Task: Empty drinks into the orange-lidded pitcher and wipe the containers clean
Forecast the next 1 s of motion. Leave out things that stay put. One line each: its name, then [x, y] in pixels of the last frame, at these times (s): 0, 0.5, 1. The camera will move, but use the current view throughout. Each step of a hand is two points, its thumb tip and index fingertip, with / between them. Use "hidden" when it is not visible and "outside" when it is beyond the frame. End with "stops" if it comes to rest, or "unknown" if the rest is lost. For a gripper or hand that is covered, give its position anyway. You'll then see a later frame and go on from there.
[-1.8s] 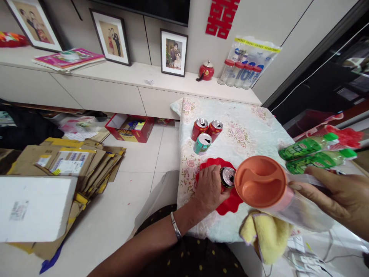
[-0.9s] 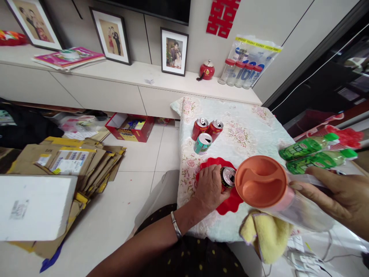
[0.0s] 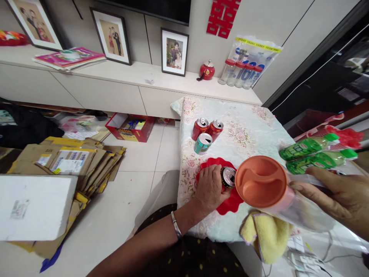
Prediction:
right hand: [297, 188]/[307, 190] [274, 204]/[279, 195] [296, 189]/[309, 191]

